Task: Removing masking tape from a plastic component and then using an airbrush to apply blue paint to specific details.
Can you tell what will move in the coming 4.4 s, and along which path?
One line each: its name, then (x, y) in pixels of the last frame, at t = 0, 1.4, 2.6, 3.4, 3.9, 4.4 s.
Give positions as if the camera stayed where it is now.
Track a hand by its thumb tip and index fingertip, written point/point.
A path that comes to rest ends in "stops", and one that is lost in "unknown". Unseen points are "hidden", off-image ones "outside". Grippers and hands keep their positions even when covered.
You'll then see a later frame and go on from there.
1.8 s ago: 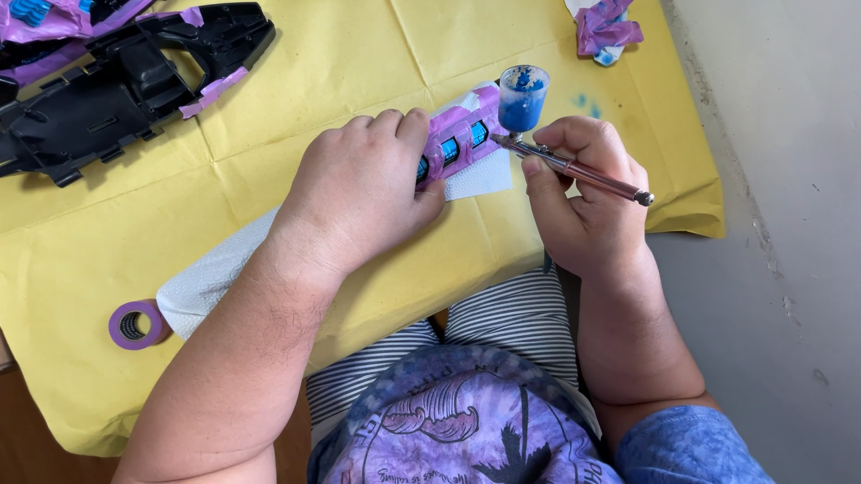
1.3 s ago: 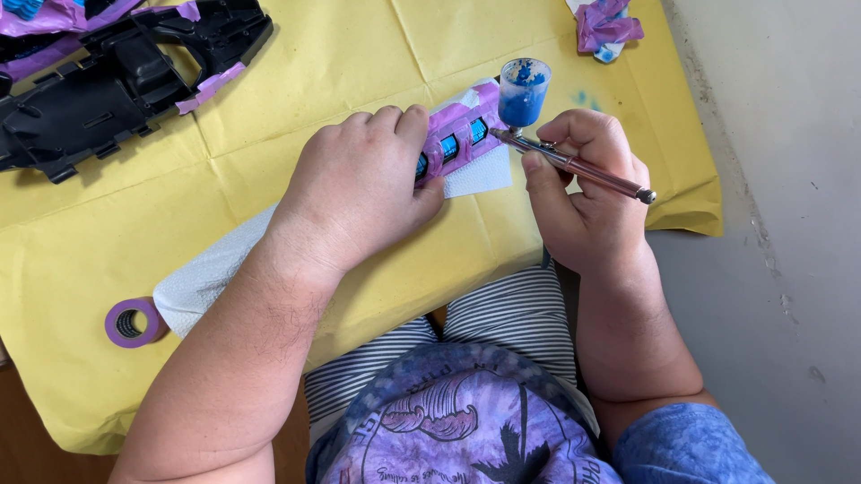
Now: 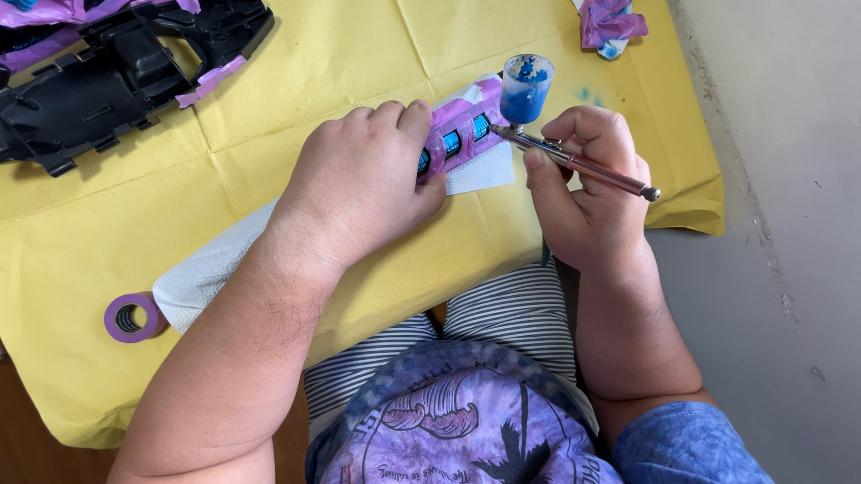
right hand: (540, 146)/(552, 135) (534, 148)/(551, 136) (531, 161)/(548, 150) (530, 163)/(546, 153) (536, 159)/(554, 148) (537, 160)/(553, 149)

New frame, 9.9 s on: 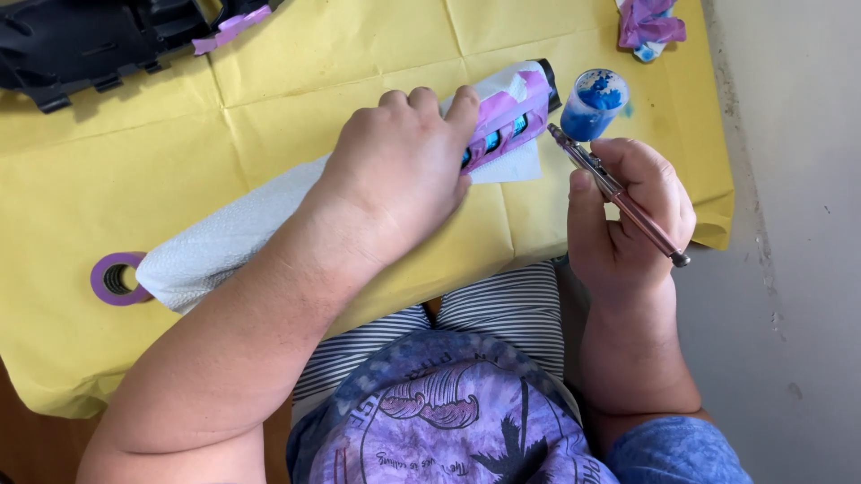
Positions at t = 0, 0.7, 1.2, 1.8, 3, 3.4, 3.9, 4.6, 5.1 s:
airbrush with blue paint cup: (601, 175) (575, 169) (577, 166) (578, 173) (579, 174) (578, 176) (581, 169) (579, 176) (581, 169)
left hand: (453, 173)/(460, 98) (430, 150)/(450, 113) (430, 147)/(450, 116) (432, 146)/(451, 116) (429, 150)/(451, 115) (430, 149)/(450, 114) (433, 148)/(451, 106) (429, 150)/(451, 117) (428, 150)/(450, 114)
right hand: (585, 173)/(602, 150) (562, 165)/(577, 157) (564, 165)/(583, 156) stops

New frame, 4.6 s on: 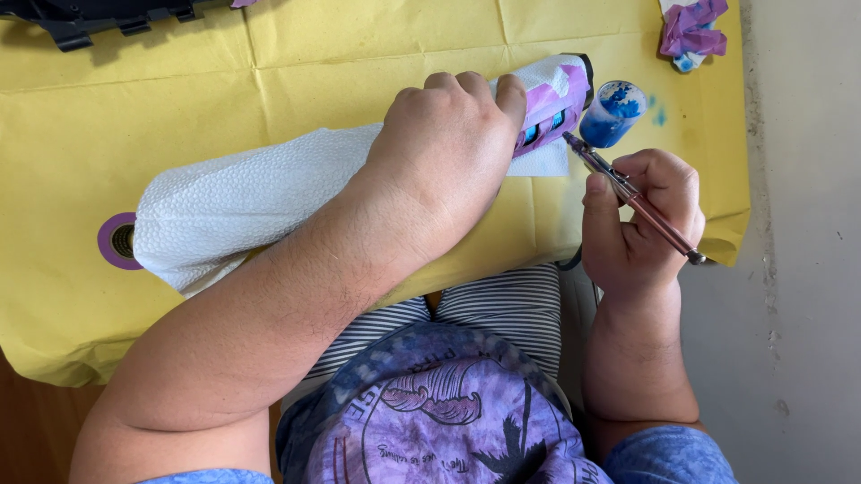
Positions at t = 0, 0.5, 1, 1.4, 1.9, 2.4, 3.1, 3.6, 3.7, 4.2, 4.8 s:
airbrush with blue paint cup: (616, 179) (622, 172) (616, 178) (612, 182) (613, 182) (617, 179) (646, 184) (686, 203) (673, 206) (667, 208) (682, 179)
plastic part masked with purple tape and paper towel: (526, 120) (525, 120) (525, 119) (525, 120) (524, 121) (523, 120) (517, 124) (503, 141) (502, 144) (505, 141) (516, 122)
left hand: (463, 137)/(490, 106) (462, 138)/(490, 103) (461, 137)/(490, 105) (461, 138)/(490, 105) (462, 137)/(490, 104) (462, 136)/(489, 106) (503, 163)/(509, 80) (504, 184)/(514, 119) (502, 185)/(521, 121) (504, 183)/(527, 117) (509, 163)/(529, 96)
right hand: (602, 177)/(624, 171) (605, 171)/(629, 165) (603, 176)/(624, 171) (597, 180)/(620, 176) (598, 179)/(622, 176) (604, 176)/(626, 172) (631, 182)/(662, 161) (667, 191)/(683, 167) (655, 194)/(672, 173) (647, 199)/(663, 176) (661, 170)/(675, 147)

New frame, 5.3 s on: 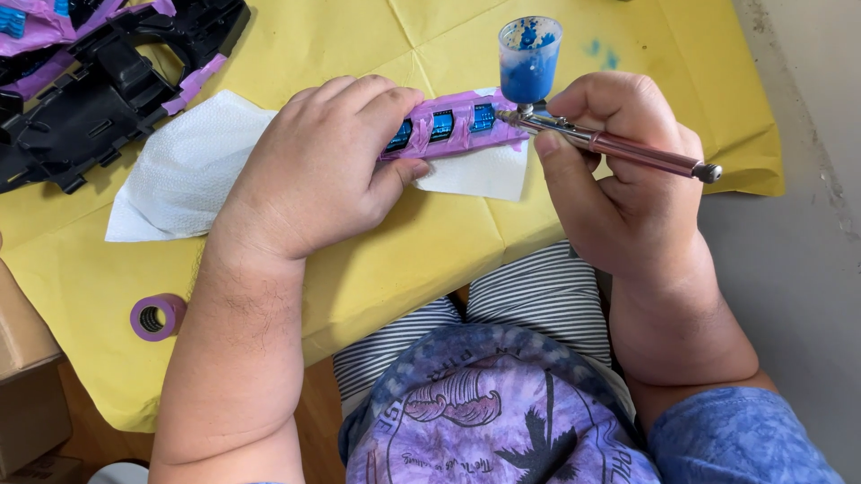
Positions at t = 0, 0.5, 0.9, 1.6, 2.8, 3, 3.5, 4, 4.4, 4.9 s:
airbrush with blue paint cup: (576, 136) (569, 133) (575, 133) (568, 135) (557, 145) (564, 143) (575, 142) (566, 144) (561, 142) (561, 150)
left hand: (421, 170)/(414, 111) (421, 169)/(414, 110) (420, 169)/(414, 112) (420, 170)/(413, 113) (417, 168)/(418, 108) (420, 171)/(419, 107) (424, 172)/(428, 111) stops
right hand: (550, 127)/(564, 110) (544, 125)/(563, 111) (546, 126)/(569, 110) (542, 126)/(563, 113) (531, 142)/(551, 125) (539, 139)/(555, 116) (552, 141)/(559, 114) (546, 142)/(555, 125) (538, 141)/(553, 121) (538, 148)/(553, 129)

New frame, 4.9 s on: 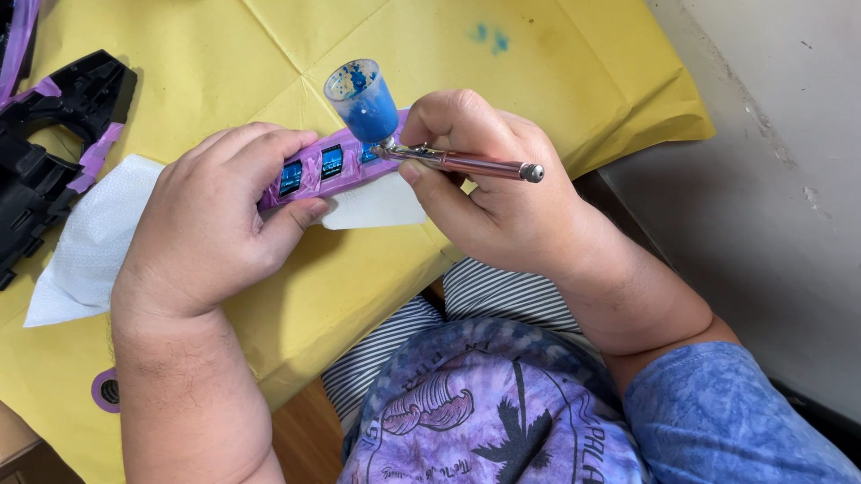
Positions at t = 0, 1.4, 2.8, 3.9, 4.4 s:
airbrush with blue paint cup: (430, 157) (430, 161) (469, 143) (470, 156) (466, 164)
plastic part masked with purple tape and paper towel: (303, 171) (303, 171) (330, 152) (338, 156) (336, 158)
left hand: (324, 202)/(317, 142) (325, 204)/(319, 141) (357, 192)/(301, 139) (347, 192)/(304, 154) (354, 198)/(299, 153)
right hand: (407, 160)/(416, 138) (408, 164)/(416, 145) (448, 145)/(448, 118) (450, 157)/(463, 138) (445, 167)/(455, 138)

